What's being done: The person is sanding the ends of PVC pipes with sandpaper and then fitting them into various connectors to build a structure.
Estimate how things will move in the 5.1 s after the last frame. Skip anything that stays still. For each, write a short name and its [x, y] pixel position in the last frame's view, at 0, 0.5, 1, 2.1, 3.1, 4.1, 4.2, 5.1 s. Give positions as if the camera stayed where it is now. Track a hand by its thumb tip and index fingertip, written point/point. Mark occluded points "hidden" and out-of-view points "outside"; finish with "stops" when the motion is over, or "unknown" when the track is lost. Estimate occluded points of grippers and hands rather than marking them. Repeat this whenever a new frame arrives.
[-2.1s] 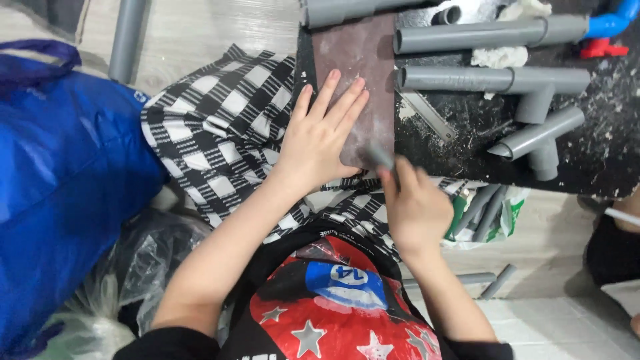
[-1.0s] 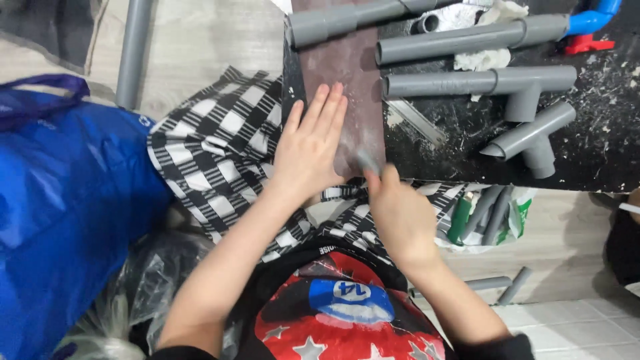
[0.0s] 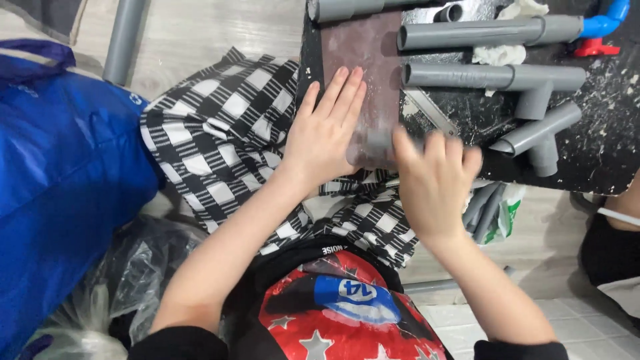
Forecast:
short gray PVC pipe: [404, 146] [409, 147] [395, 110] [407, 154] [408, 120] [402, 128] [399, 106] [395, 122]
right hand: [409, 150]/[405, 129] [414, 154]/[415, 125] [397, 159]/[407, 135] [397, 131]/[424, 158] [401, 131]/[411, 114] [388, 127]/[410, 124] [383, 109]/[407, 108] [403, 112]/[409, 109]

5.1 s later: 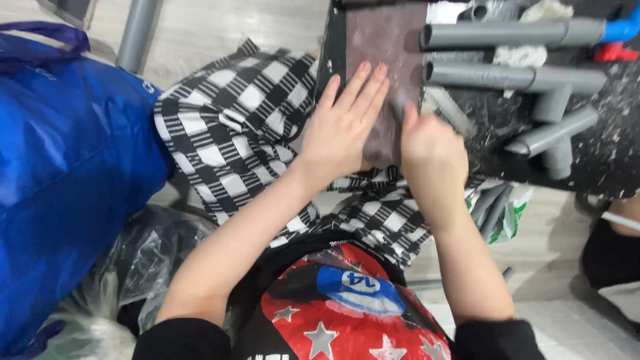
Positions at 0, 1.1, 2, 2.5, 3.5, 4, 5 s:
short gray PVC pipe: [408, 120] [402, 152] [428, 150] [413, 155] [409, 119] [413, 141] [411, 113]
left hand: [372, 147]/[384, 77] [381, 147]/[379, 75] [381, 153]/[384, 71] [373, 152]/[387, 74] [367, 156]/[385, 78] [365, 156]/[388, 75] [359, 126]/[382, 78]
right hand: [416, 110]/[422, 108] [396, 143]/[423, 156] [433, 176]/[431, 139] [411, 167]/[420, 159] [403, 135]/[413, 125] [428, 155]/[440, 146] [410, 146]/[414, 106]

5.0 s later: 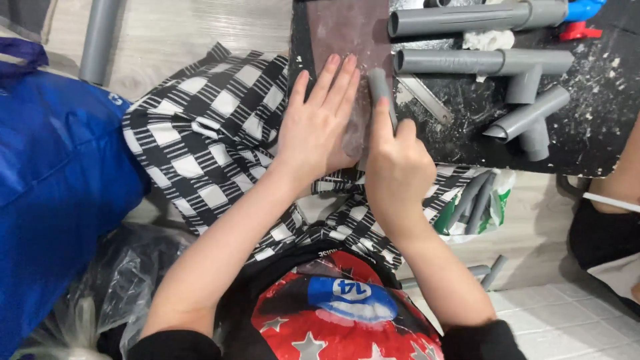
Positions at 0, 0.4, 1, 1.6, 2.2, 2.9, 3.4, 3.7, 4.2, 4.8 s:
short gray PVC pipe: [385, 103] [383, 134] [376, 107] [405, 172] [358, 178] [424, 233] [409, 242] [384, 239] [377, 236] [383, 247]
green-handled knife: [445, 215] [445, 215] [445, 215] [445, 215] [443, 184] [448, 220] [480, 226] [456, 224] [456, 258] [502, 183]
left hand: [335, 120]/[353, 68] [354, 142]/[354, 62] [340, 97]/[358, 60] [380, 187]/[361, 85] [367, 193]/[372, 189] [433, 258]/[422, 245] [392, 266]/[397, 235] [380, 266]/[371, 236] [369, 256]/[368, 221] [367, 263]/[364, 235]
right hand: [387, 138]/[387, 95] [386, 167]/[382, 127] [371, 109]/[373, 111] [402, 189]/[411, 163] [441, 201]/[446, 196] [443, 221]/[454, 220] [481, 248]/[441, 226] [434, 244]/[458, 208] [450, 264]/[465, 223] [496, 195]/[519, 163]

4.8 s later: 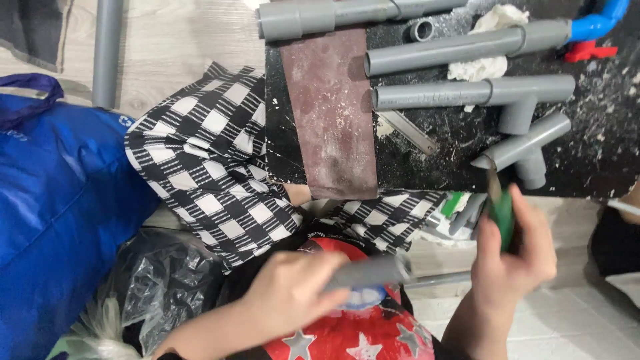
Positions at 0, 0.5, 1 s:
short gray PVC pipe: [360, 273] [361, 273] [353, 292]
green-handled knife: [499, 207] [448, 295] [428, 262]
left hand: [345, 287]/[342, 261] [338, 273]/[341, 245] [319, 251]/[327, 257]
right hand: [489, 222]/[512, 191] [437, 293]/[448, 269] [417, 275]/[423, 241]

